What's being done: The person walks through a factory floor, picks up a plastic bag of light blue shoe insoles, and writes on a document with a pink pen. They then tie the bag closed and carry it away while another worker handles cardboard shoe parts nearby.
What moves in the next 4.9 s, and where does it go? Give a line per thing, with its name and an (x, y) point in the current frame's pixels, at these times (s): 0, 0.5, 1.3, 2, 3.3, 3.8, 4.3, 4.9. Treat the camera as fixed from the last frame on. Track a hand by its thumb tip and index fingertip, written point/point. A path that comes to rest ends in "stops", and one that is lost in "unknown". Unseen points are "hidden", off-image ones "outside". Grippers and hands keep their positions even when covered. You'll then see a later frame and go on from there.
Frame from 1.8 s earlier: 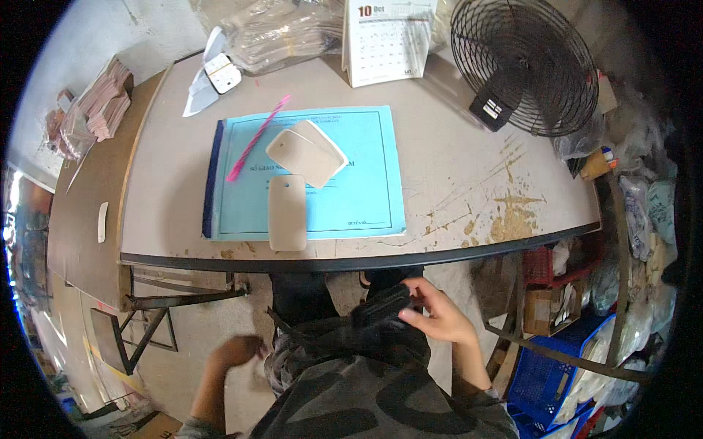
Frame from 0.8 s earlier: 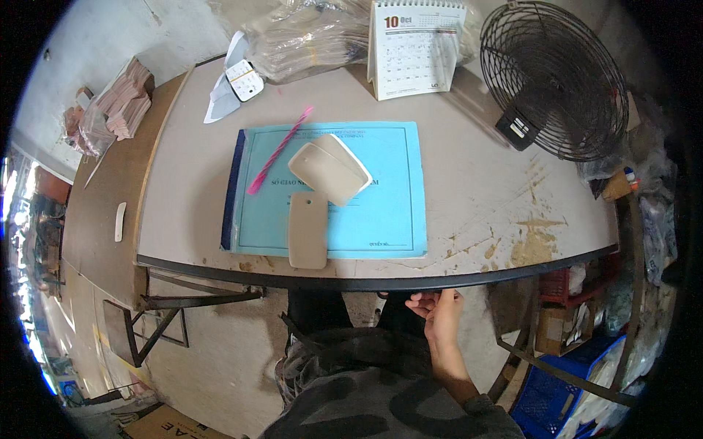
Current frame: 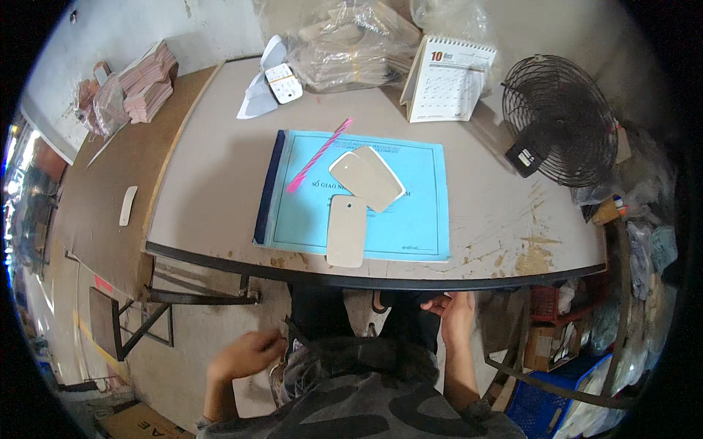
pink pen: (320, 155) (320, 155) (360, 135) (360, 148) (369, 222) (263, 221) (182, 266) (144, 268)
stack of beige tags: (367, 178) (366, 174) (327, 120) (339, 148) hidden hidden hidden hidden
left hand: (282, 344)/(277, 346) (360, 249)/(353, 214) (342, 129)/(345, 98) (347, 162)/(348, 129) (262, 272)/(256, 245) (285, 438)/(283, 435) (267, 404)/(273, 400) (247, 405)/(255, 403)
right hand: (460, 278)/(443, 285) (377, 185)/(408, 176) (362, 161)/(365, 136) (370, 194)/(359, 151) (378, 220)/(379, 207) (267, 228)/(279, 224) (180, 270)/(195, 264) (143, 274)/(154, 276)

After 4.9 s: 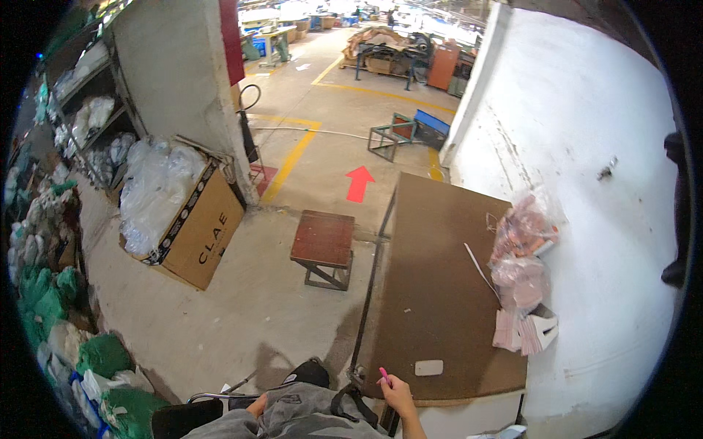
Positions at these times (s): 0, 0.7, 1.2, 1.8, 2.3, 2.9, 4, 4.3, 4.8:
pink pen: (386, 378) (337, 315) (324, 225) (348, 177) (356, 136) (363, 105) (353, 72) (355, 77) (341, 51)
left hand: (279, 401)/(279, 400) (223, 345)/(224, 342) (219, 236)/(217, 242) (263, 154)/(260, 161) (306, 111)/(303, 115) (305, 102)/(303, 106) (314, 71)/(314, 74) (314, 61)/(313, 64) (315, 55)/(314, 58)
right hand: (381, 380)/(380, 382) (332, 323)/(335, 329) (320, 230)/(325, 237) (343, 179)/(344, 185) (355, 155)/(355, 161) (359, 104)/(359, 109) (352, 72)/(353, 74) (352, 77)/(353, 78) (340, 50)/(341, 53)

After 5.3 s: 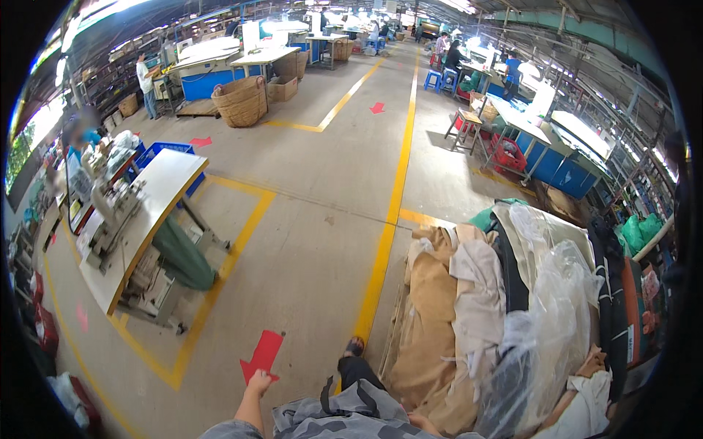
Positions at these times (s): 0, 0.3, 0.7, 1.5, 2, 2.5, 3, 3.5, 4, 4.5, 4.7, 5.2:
pink pen: (400, 347) (397, 274) (391, 212) (384, 145) (382, 123) (380, 100) (367, 81) (360, 61) (354, 45) (356, 42) stops
left hand: (268, 379)/(265, 375) (294, 284)/(293, 280) (293, 253)/(290, 258) (325, 138)/(324, 143) (332, 109)/(329, 115) (341, 90)/(339, 93) (334, 80)/(333, 84) (334, 65)/(332, 67) (340, 66)/(340, 67) (342, 51)/(342, 52) stops
right hand: (399, 415)/(398, 422) (396, 323)/(397, 333) (389, 216)/(390, 222) (390, 138)/(392, 144) (380, 122)/(381, 127) (378, 98)/(381, 103) (367, 80)/(368, 82) (369, 76)/(369, 78) (355, 44)/(355, 46) (357, 41)/(357, 43) stops

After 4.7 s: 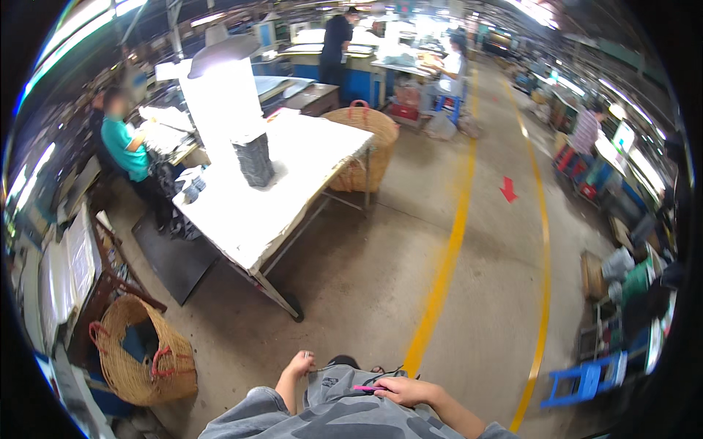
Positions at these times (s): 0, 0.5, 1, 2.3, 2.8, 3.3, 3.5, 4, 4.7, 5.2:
pink pen: (368, 389) (411, 253) hidden hidden (429, 98) (408, 77) (401, 71) hidden hidden hidden
stack of beige tags: hidden hidden hidden hidden hidden (383, 79) (395, 70) (393, 53) (392, 26) (395, 28)
left hand: (312, 359)/(314, 357) (330, 310)/(326, 316) (377, 189)/(372, 190) (390, 129)/(390, 132) (385, 123)/(384, 127) (385, 78)/(383, 79) (397, 68)/(396, 70) (394, 51)/(395, 53) (390, 20)/(391, 21) (393, 22)/(392, 23)
right hand: (374, 395)/(373, 390) (412, 256)/(410, 259) (463, 229)/(465, 233) (454, 150)/(456, 154) (429, 98)/(429, 101) (408, 77)/(407, 79) (401, 70)/(402, 73) (401, 75)/(399, 77) (401, 78)/(402, 81) (402, 79)/(402, 82)

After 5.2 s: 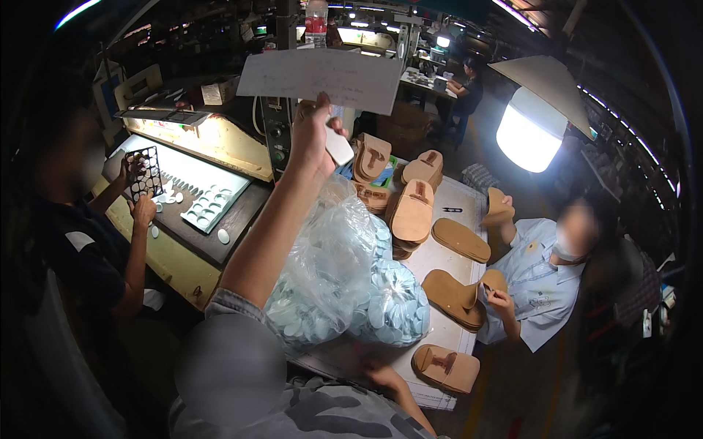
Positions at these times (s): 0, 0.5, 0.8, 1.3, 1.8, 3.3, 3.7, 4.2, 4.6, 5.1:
pink pen: hidden hidden (375, 368) (416, 378) (433, 391) (452, 369) (440, 381) (431, 383) (449, 376) (447, 384)
stack of beige tags: (336, 144) (318, 319) (315, 342) (348, 372) (364, 389) (368, 398) (365, 404) (365, 429) (361, 410) (373, 400)
single beige tag: hidden (370, 354) (358, 379) (387, 389) (407, 405) (424, 390) (418, 404) (413, 403) (428, 396) (426, 404)
long white paper with handwriting: (320, 78) (304, 244) (308, 278) (349, 321) (371, 353) (355, 367) (342, 372) (333, 402) (358, 378) (369, 368)
left hand: (325, 94)/(321, 101) (323, 286)/(322, 291) (322, 317)/(322, 321) (362, 358)/(360, 361) (379, 376)/(378, 380) (365, 376)/(366, 378) (351, 383)/(355, 387) (351, 403)/(350, 411) (351, 388)/(357, 385) (374, 384)/(375, 382)
right hand: (358, 370)/(357, 365) (360, 367)/(364, 365) (369, 381)/(366, 375) (403, 385)/(398, 371) (424, 400)/(412, 386) (439, 382)/(435, 381) (429, 394)/(426, 395) (421, 395)/(419, 396) (438, 388)/(435, 388) (436, 395)/(434, 396)

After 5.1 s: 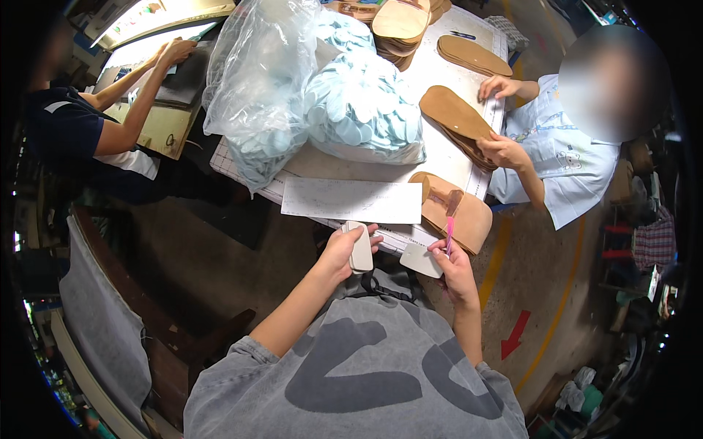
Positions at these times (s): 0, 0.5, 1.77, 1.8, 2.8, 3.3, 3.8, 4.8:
pink pen: (449, 236) (432, 237) (394, 228) (394, 226) (346, 234) (363, 240) (398, 245) (413, 243)
stack of beige tags: (359, 247) (325, 232) (307, 253) (309, 250) (319, 246) (337, 235) (352, 249) (327, 234)
single beige tag: (422, 260) (408, 257) (368, 237) (368, 233) (369, 228) stops
single beige tag: hidden hidden hidden hidden hidden hidden (376, 260) (402, 240)
left hand: (360, 225)/(364, 223) (328, 241)/(339, 214) (314, 243)/(322, 231) (315, 242)/(323, 230) (332, 239)/(337, 226) (351, 238)/(354, 229) (364, 252)/(368, 242) (349, 245)/(363, 237)
right hand: (433, 249)/(431, 250) (418, 247)/(415, 250) (379, 234)/(387, 225) (378, 235)/(385, 228) (331, 248)/(343, 248) (342, 255)/(349, 247) (382, 255)/(379, 244) (411, 249)/(414, 245)

